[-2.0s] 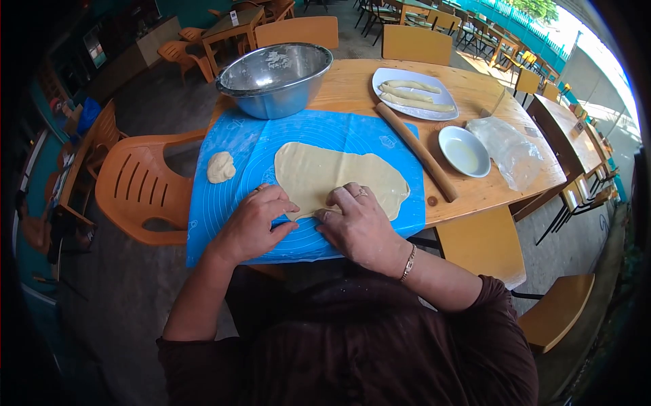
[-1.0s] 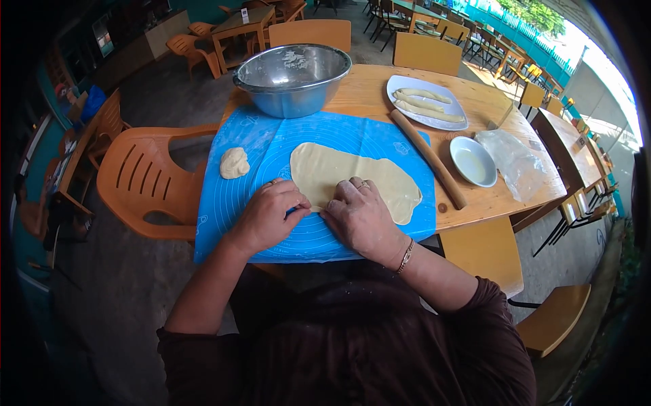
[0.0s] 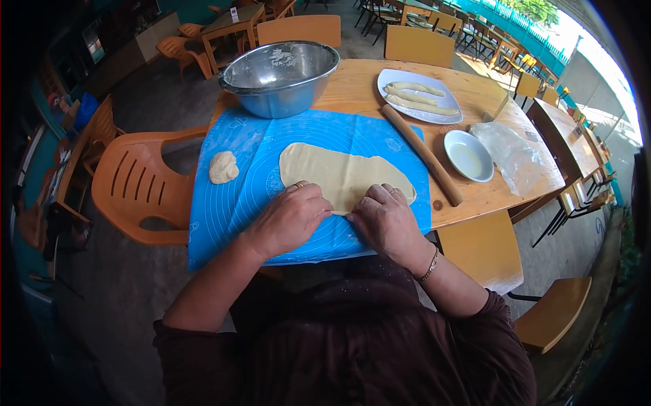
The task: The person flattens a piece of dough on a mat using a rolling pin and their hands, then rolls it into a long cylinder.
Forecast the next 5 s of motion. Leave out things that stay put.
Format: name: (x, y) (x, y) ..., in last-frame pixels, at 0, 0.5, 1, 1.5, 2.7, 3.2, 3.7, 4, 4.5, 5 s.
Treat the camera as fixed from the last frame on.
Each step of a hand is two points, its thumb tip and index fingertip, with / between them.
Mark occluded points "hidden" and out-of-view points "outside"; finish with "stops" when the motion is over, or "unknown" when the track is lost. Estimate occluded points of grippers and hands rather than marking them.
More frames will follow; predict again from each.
left hand: (328, 219)/(329, 211) (348, 214)/(350, 206) (354, 214)/(360, 206) (362, 215)/(366, 210) (356, 207)/(360, 202) (324, 207)/(326, 200) (312, 205)/(317, 196) (312, 201)/(315, 193) (321, 189)/(328, 183) (329, 192)/(336, 185)
right hand: (352, 219)/(362, 214) (364, 220)/(374, 213) (376, 221)/(377, 209) (381, 220)/(388, 212) (380, 210)/(379, 198) (369, 207)/(371, 197) (356, 208)/(358, 199) (350, 204)/(352, 195) (356, 200)/(360, 195) (359, 196)/(358, 188)

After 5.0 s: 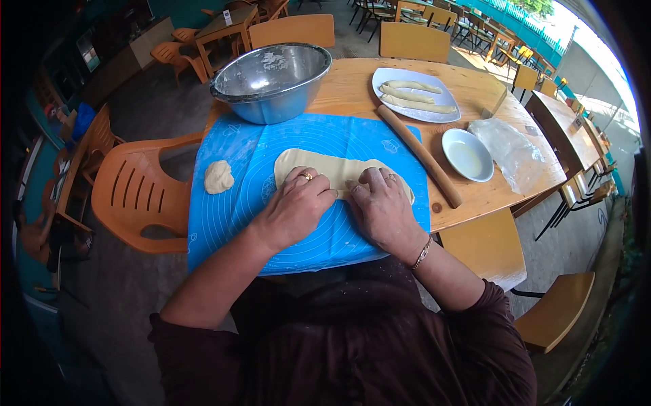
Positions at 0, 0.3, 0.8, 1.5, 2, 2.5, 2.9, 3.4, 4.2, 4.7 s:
large piece of pale dough: (343, 176) (344, 175) (345, 171) (347, 171) (346, 168) (340, 166) (347, 167) (349, 160) (346, 156) (347, 147)
left hand: (325, 199)/(331, 192) (328, 195)/(336, 189) (334, 188)/(339, 182) (333, 183)/(337, 176) (331, 179)/(338, 169) (315, 166)/(315, 162) (349, 192)/(340, 154) (351, 186)/(343, 143) (348, 183)/(332, 147) (328, 154)/(327, 140)
right hand: (355, 202)/(354, 194) (358, 201)/(356, 189) (360, 196)/(357, 185) (362, 187)/(359, 177) (362, 185)/(357, 177) (367, 176)/(361, 167) (357, 186)/(360, 155) unknown

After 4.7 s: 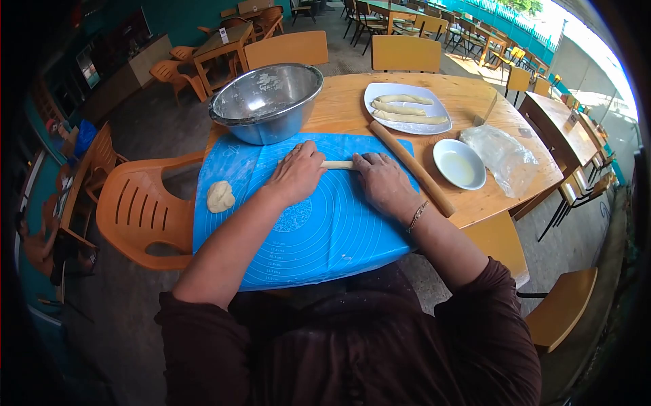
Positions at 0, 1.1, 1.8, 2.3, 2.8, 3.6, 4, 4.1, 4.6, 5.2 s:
large piece of pale dough: (341, 164) (336, 208) (339, 217) (336, 202) (334, 173) (347, 190) (348, 206) (348, 195) (329, 189) (331, 209)
left hand: (323, 171)/(322, 158) (369, 226)/(345, 180) (388, 254)/(354, 192) (365, 199)/(334, 166) (354, 166)/(329, 152) (368, 202)/(347, 169) (373, 230)/(350, 181) (370, 212)/(345, 172) (340, 162)/(329, 152) (331, 169)/(329, 149)
right hand: (362, 175)/(357, 155) (358, 219)/(358, 181) (360, 240)/(364, 192) (343, 209)/(346, 172) (339, 183)/(339, 156) (354, 206)/(357, 170) (360, 221)/(362, 184) (355, 203)/(358, 172) (344, 188)/(343, 171) (335, 215)/(343, 175)

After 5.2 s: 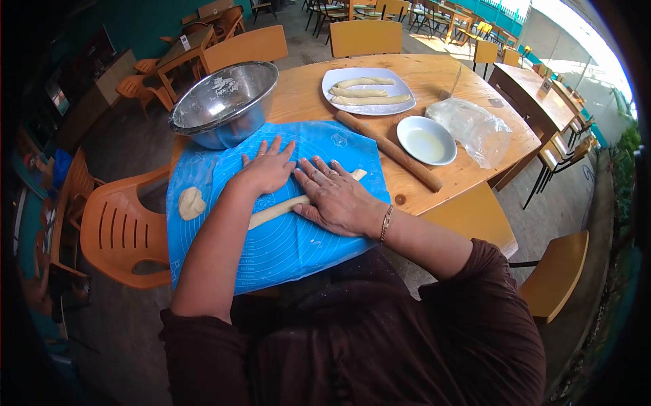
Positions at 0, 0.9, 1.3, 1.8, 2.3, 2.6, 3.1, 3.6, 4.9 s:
large piece of pale dough: (298, 203) (308, 220) (300, 196) (292, 210) (292, 205) (304, 236) (314, 233) stops
blue silicone baking mat: (279, 202) (275, 205) (278, 201) (269, 206) (263, 207) (264, 210) (271, 206) (263, 203) (260, 190)
left hand: (293, 163)/(290, 143) (299, 152)/(290, 142) (288, 145)/(283, 142) (272, 151)/(271, 147) (275, 155)/(274, 149) (279, 163)/(278, 154) (271, 169)/(261, 154) (201, 115)/(199, 124) (181, 125)/(187, 126)
right hand: (300, 209)/(304, 167) (312, 251)/(317, 193) (296, 158)/(302, 136) (273, 196)/(279, 156) (272, 181)/(285, 142) (292, 249)/(288, 195) (328, 154)/(327, 139) (324, 134)/(316, 119) (317, 113)/(313, 110)

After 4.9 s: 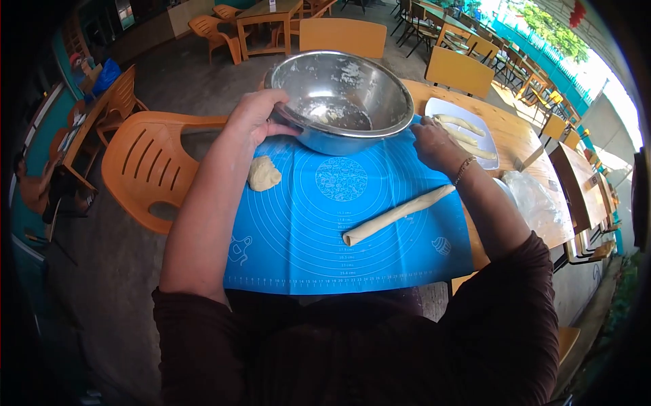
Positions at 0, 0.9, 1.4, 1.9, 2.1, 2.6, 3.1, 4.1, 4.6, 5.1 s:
large piece of pale dough: (400, 212) (402, 211) (364, 193) (360, 202) (365, 211) (367, 213) (365, 227) (366, 234) (375, 216) (389, 196)
left hand: (287, 91)/(289, 94) (375, 230)/(368, 219) (338, 198)/(336, 179) (399, 239)/(378, 157) (402, 250)/(385, 162) (402, 224)/(375, 141) (399, 175)/(378, 168) (396, 182)/(377, 170) (386, 230)/(386, 205) (388, 213)/(393, 196)
right hand: (420, 140)/(415, 134) (442, 209)/(436, 195) (418, 197)/(411, 184) (365, 194)/(367, 161) (370, 198)/(375, 160) (367, 205)/(379, 166) (370, 247)/(387, 199) (369, 261)/(390, 206) (423, 222)/(419, 202) (435, 206)/(433, 197)

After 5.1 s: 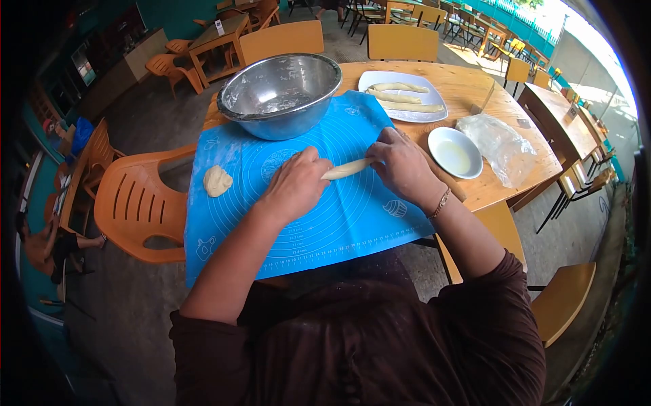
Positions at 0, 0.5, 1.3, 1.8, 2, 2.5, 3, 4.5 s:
large piece of pale dough: (336, 173) (323, 185) (326, 194) (334, 195) (330, 197) (324, 185) (328, 185) (320, 214)
left hand: (327, 186)/(329, 170) (332, 200)/(315, 166) (333, 200)/(332, 176) (335, 204)/(331, 190) (330, 205)/(324, 193) (309, 201)/(313, 179) (343, 188)/(341, 166) (317, 255)/(292, 198)
right hand: (375, 169)/(371, 160) (304, 164)/(319, 136) (321, 183)/(333, 151) (363, 196)/(359, 186) (364, 191)/(359, 185) (362, 180)/(347, 167) (373, 174)/(367, 168) (338, 225)/(347, 177)

